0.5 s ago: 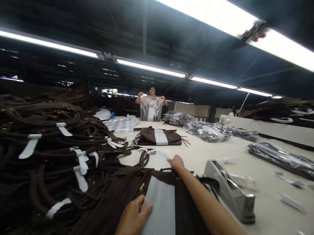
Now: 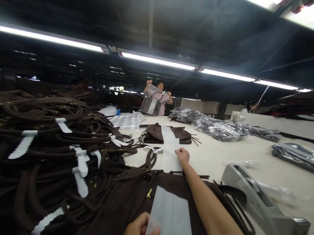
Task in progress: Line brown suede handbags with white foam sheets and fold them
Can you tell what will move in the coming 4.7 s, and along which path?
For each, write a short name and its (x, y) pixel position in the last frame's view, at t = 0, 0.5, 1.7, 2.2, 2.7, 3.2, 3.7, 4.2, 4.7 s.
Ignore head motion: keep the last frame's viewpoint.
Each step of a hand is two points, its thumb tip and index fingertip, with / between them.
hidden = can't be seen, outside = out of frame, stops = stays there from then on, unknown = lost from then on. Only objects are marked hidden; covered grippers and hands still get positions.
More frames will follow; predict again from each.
white foam strip: (169, 212) (171, 222) (162, 223) (170, 227) (169, 233) (172, 233) (174, 233) (172, 231) (172, 231)
right hand: (177, 151)/(179, 155) (176, 138)/(177, 141) outside outside outside (184, 226)/outside (189, 229)/outside (194, 230)/outside (189, 223)/outside

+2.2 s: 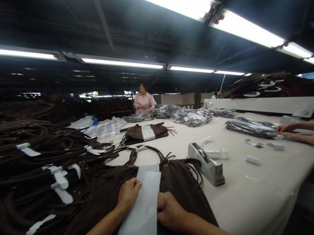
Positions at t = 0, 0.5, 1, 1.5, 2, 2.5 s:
left hand: (139, 183)/(139, 189) (135, 182)/(137, 186) (137, 185)/(139, 186) (145, 203)/(147, 185) (144, 216)/(144, 197) (149, 210)/(148, 192)
right hand: (149, 217)/(146, 223) (159, 215)/(149, 226) (154, 193)/(157, 204) (157, 194)/(155, 204) (159, 192)/(157, 201) (157, 190)/(156, 199)

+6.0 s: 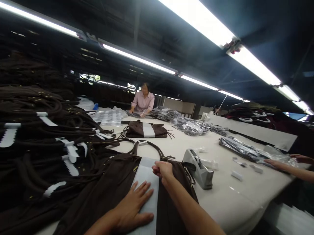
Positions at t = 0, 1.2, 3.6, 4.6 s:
right hand: (154, 161)/(155, 163) (149, 174)/(153, 174) (164, 166)/(163, 169) (145, 166)/(147, 170)

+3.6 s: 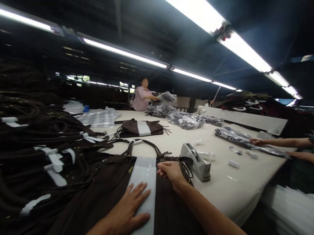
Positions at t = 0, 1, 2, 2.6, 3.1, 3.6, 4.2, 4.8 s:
piece of clear tape: hidden hidden hidden (204, 154) (207, 169) (167, 162) (137, 167) (137, 168)
right hand: (160, 163)/(159, 167) (142, 165)/(143, 169) (202, 152)/(205, 157) (207, 157)/(209, 161) (211, 169)/(211, 173) (170, 163)/(171, 165) (138, 165)/(137, 167) unknown

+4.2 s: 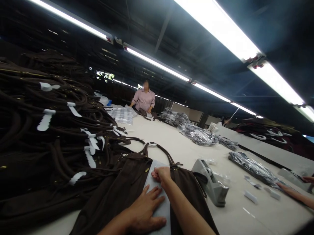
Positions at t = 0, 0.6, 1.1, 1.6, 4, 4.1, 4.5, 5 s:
brown suede handbag: (147, 199) (147, 199) (147, 199) (147, 199) (162, 201) (163, 197) (163, 169) (163, 141)
white foam strip: (156, 195) (156, 195) (156, 195) (156, 195) (156, 195) (168, 197) (166, 167) (165, 141)
piece of clear tape: (154, 170) (154, 171) (154, 171) (161, 176) hidden hidden hidden hidden
left hand: (169, 227)/(168, 197) (170, 225)/(167, 197) (169, 227)/(169, 198) (169, 224)/(169, 199) (106, 222)/(105, 219) (115, 211)/(110, 217) unknown

